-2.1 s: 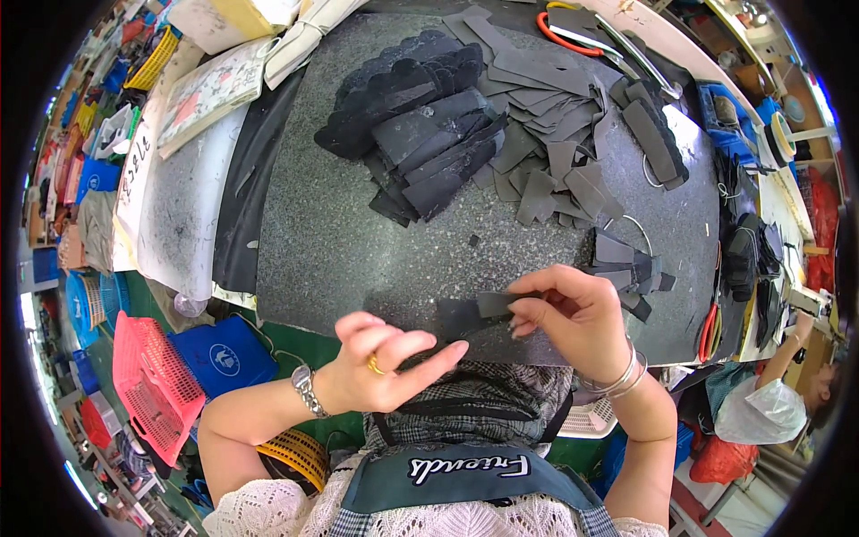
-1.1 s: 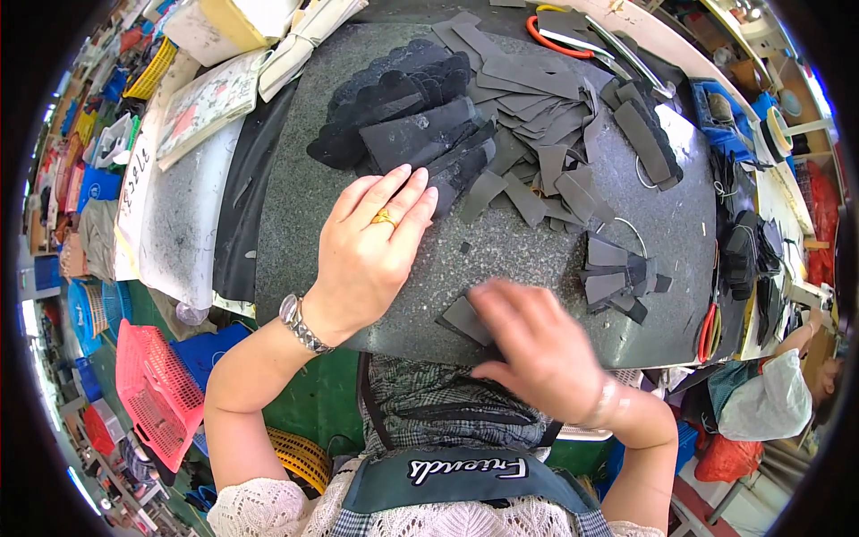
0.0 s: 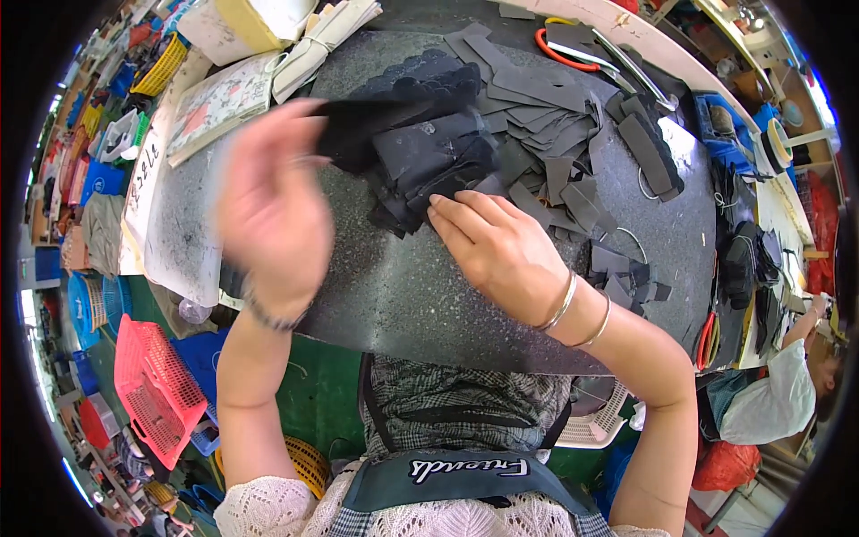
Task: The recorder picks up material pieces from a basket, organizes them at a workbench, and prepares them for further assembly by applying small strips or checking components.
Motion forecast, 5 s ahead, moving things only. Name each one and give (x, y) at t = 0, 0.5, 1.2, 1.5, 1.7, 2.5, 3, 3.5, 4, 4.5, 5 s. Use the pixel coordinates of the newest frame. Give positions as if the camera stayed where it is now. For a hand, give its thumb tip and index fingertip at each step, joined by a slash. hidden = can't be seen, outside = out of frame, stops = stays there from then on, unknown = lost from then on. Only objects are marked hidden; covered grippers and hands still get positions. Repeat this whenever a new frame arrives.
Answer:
black fabric strip: (369, 115) (494, 315) (461, 332) (461, 332) (461, 332) (461, 332) (469, 325) (445, 341) (450, 330) (482, 308) (455, 316)
small gray patch: hidden hidden (473, 309) (475, 307) (473, 306) (493, 341) (399, 312) (394, 310) (451, 295) (466, 335) (464, 329)
left hand: (296, 127)/(307, 109) (449, 382)/(463, 335) (444, 360)/(456, 345) (441, 361)/(445, 354) (446, 359)/(444, 351) (450, 377)/(448, 368) (428, 379)/(458, 358) stops
right hand: (462, 251)/(441, 210) (520, 207)/(516, 199) (489, 314)/(494, 314) (488, 313)/(494, 312) (490, 312)/(494, 310) (514, 338)/(516, 329) (495, 329)/(496, 317) (429, 321)/(400, 304) (446, 294)/(431, 282) (501, 353)/(483, 337) (502, 349)/(483, 331)

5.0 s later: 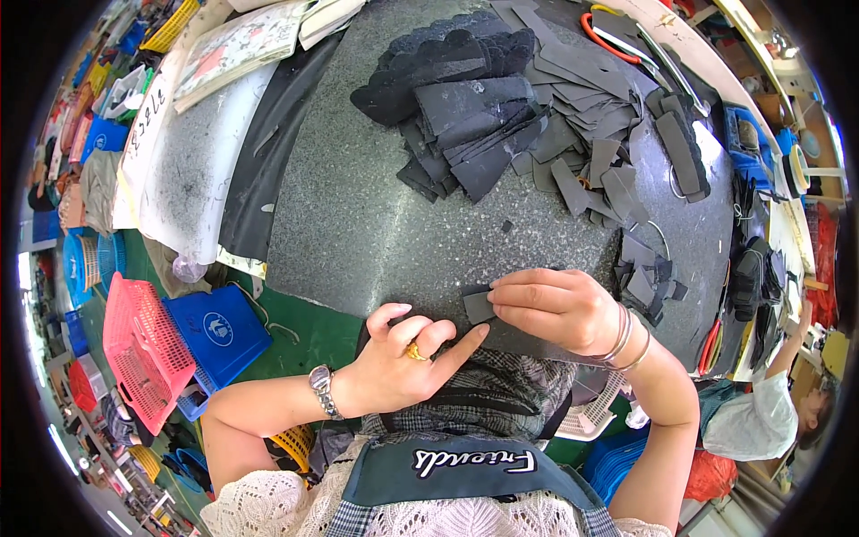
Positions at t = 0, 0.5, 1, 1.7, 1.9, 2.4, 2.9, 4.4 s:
black fabric strip: (481, 291) (491, 290) (528, 288) hidden hidden hidden hidden hidden
small gray patch: (481, 306) (485, 307) (505, 301) hidden hidden hidden hidden hidden
black fabric strip: hidden hidden hidden (491, 155) (480, 179) (511, 300) (511, 300) (485, 277)
small gray patch: hidden hidden hidden hidden hidden hidden (626, 204) (488, 297)
orange rubber band: hidden hidden hidden hidden hidden hidden (596, 205) (563, 203)
left hand: (440, 356)/(477, 335) (445, 355)/(473, 335) (468, 274)/(498, 245) (449, 159)/(461, 135) (413, 231)/(433, 207) (539, 177)/(601, 167) (574, 213)/(581, 201) (433, 339)/(464, 319)
right hand: (523, 331)/(507, 310) (501, 302)/(502, 299) (546, 305)/(555, 284) (487, 252)/(468, 204) (526, 232)/(509, 196) (587, 224)/(584, 215) (650, 195)/(653, 191) (516, 341)/(510, 301)

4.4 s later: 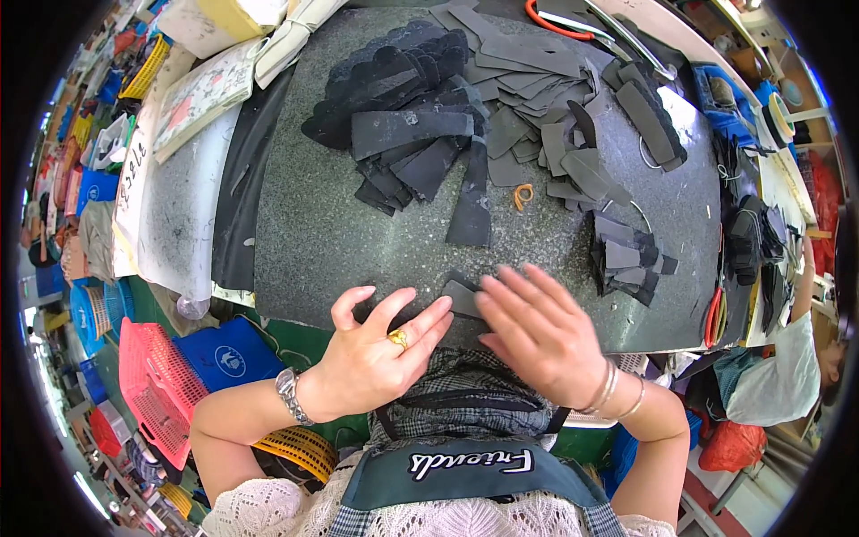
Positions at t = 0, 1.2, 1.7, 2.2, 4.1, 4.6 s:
black fabric strip: (472, 199) (472, 199) (472, 199) (498, 280) hidden hidden
small gray patch: hidden (598, 191) (572, 286) (501, 296) hidden hidden
black fabric strip: hidden hidden hidden hidden (513, 316) (503, 278)
small gray patch: hidden hidden hidden hidden (595, 140) (624, 257)
left hand: (418, 346)/(444, 323) (557, 207)/(583, 182) (530, 296)/(563, 274) (453, 341)/(476, 321) (568, 259)/(593, 201) (448, 336)/(476, 289)
right hand: (497, 340)/(485, 300) (611, 203)/(614, 200) (581, 295)/(585, 275) (517, 291)/(522, 274) (591, 151)/(600, 130) (612, 259)/(599, 249)

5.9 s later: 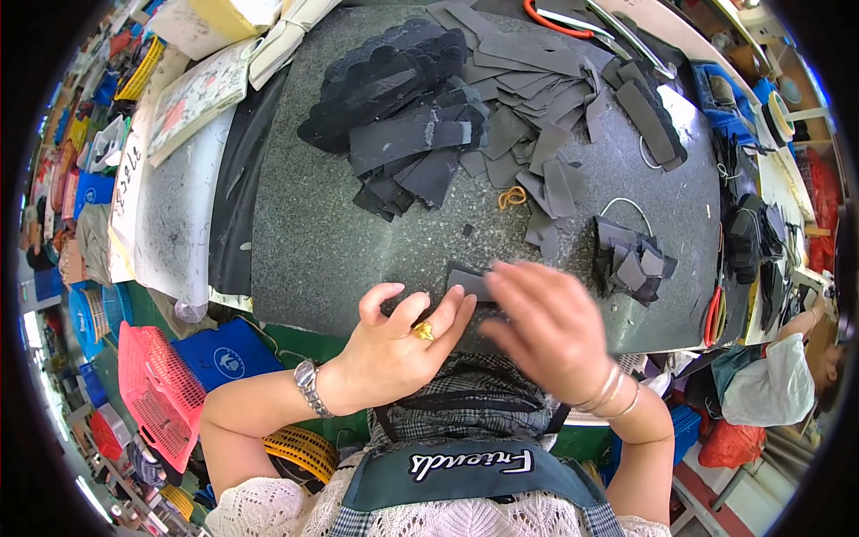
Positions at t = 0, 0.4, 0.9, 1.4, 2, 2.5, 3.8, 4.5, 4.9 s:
black fabric strip: (476, 273) (575, 344) hidden hidden hidden hidden hidden hidden hidden
small gray patch: (470, 286) (580, 337) hidden hidden hidden hidden hidden hidden hidden
black fabric strip: hidden hidden (372, 37) (491, 282) (491, 282) (459, 282) hidden hidden hidden
small gray patch: hidden hidden hidden (557, 201) (553, 210) (497, 280) hidden hidden hidden
black fabric strip: hidden hidden hidden hidden hidden hidden (448, 150) (490, 278) (463, 270)
small gray patch: hidden hidden hidden hidden hidden hidden (503, 180) (545, 242) (462, 289)
left hand: (437, 335)/(452, 310) (392, 168)/(406, 146) (316, 60)/(334, 36) (533, 227)/(559, 153) (533, 208)/(535, 199) (427, 326)/(454, 311) (422, 184)/(432, 160) (443, 335)/(466, 309) (442, 341)/(458, 314)
right hand: (493, 326)/(496, 281) (596, 351)/(593, 335) (438, 205)/(422, 162) (580, 213)/(576, 189) (570, 224)/(585, 197) (523, 273)/(527, 261) (513, 179)/(514, 155) (575, 251)/(581, 245) (483, 279)/(494, 222)

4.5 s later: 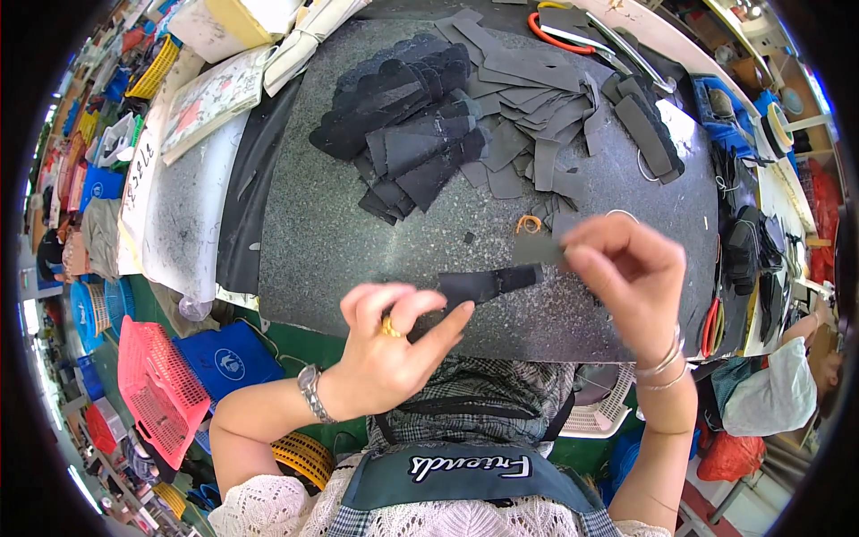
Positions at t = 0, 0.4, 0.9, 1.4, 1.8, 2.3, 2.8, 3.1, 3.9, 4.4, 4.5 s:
black fabric strip: (489, 283) (462, 276) (481, 292) hidden hidden hidden hidden hidden hidden hidden hidden
small gray patch: (540, 248) (461, 293) (469, 303) hidden hidden hidden hidden hidden hidden hidden hidden
black fabric strip: hidden hidden hidden hidden hidden (469, 256) (500, 285) (500, 285) (472, 284) stops
small gray patch: hidden hidden hidden hidden hidden hidden (600, 169) (594, 217) (478, 303) (471, 292) (476, 292)
left hand: (442, 338)/(464, 312) (440, 344)/(457, 318) (442, 272)/(459, 250) (423, 204)/(426, 164) (406, 207)/(411, 184) (433, 292)/(457, 278) (571, 183)/(597, 125) (514, 189)/(521, 160) (437, 345)/(466, 322) stops
right hand: (568, 257)/(574, 251) (482, 285)/(493, 230) (498, 304)/(506, 268) (551, 221)/(532, 175) (461, 190)/(440, 158) (465, 175)/(443, 147) (607, 176)/(615, 163) (597, 206)/(586, 196) (516, 299)/(503, 282) (510, 301)/(499, 281) (502, 289)/(495, 278)

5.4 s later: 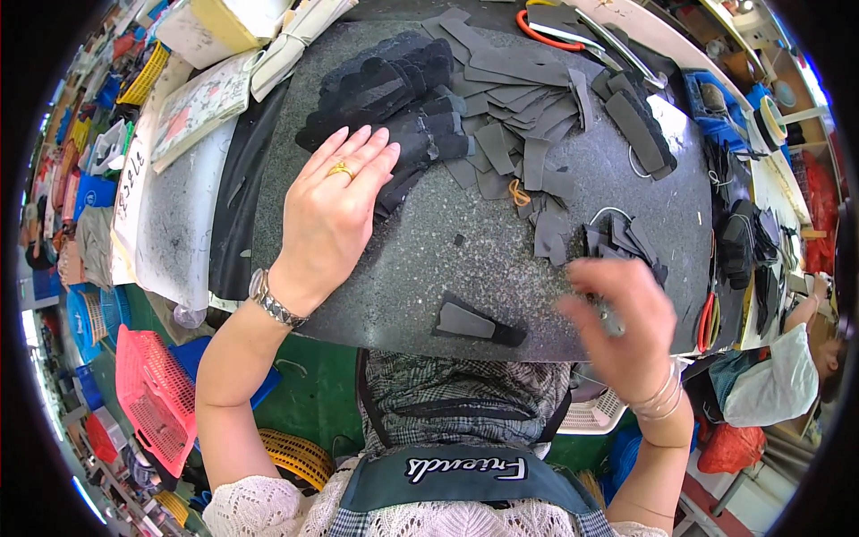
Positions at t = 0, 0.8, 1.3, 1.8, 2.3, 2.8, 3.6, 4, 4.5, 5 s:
black fabric strip: (497, 330) (559, 305) hidden hidden hidden hidden hidden hidden hidden hidden
black fabric strip: hidden (445, 147) (453, 156) (511, 287) (517, 297) (517, 297) (487, 302) (507, 309) (493, 312) hidden
small gray patch: (581, 98) (581, 98) (581, 98) (587, 89) (541, 220) (586, 233) (493, 315) (499, 303) (485, 322) hidden
left hand: (378, 177)/(396, 146) (388, 131)/(391, 127) (400, 145)/(409, 136) (470, 370)/(482, 329) (531, 196)/(535, 186) (499, 222)/(515, 165) (452, 370)/(482, 342) (458, 367)/(479, 348) (381, 170)/(394, 146) (386, 165)/(390, 155)
right hand: (555, 318)/(564, 273) (525, 378)/(515, 341) (617, 226)/(632, 193) (572, 94)/(595, 61) (546, 218)/(544, 201) (605, 205)/(595, 212) (511, 302)/(507, 291) (525, 287)/(527, 251) (517, 337)/(511, 309) (567, 256)/(569, 213)

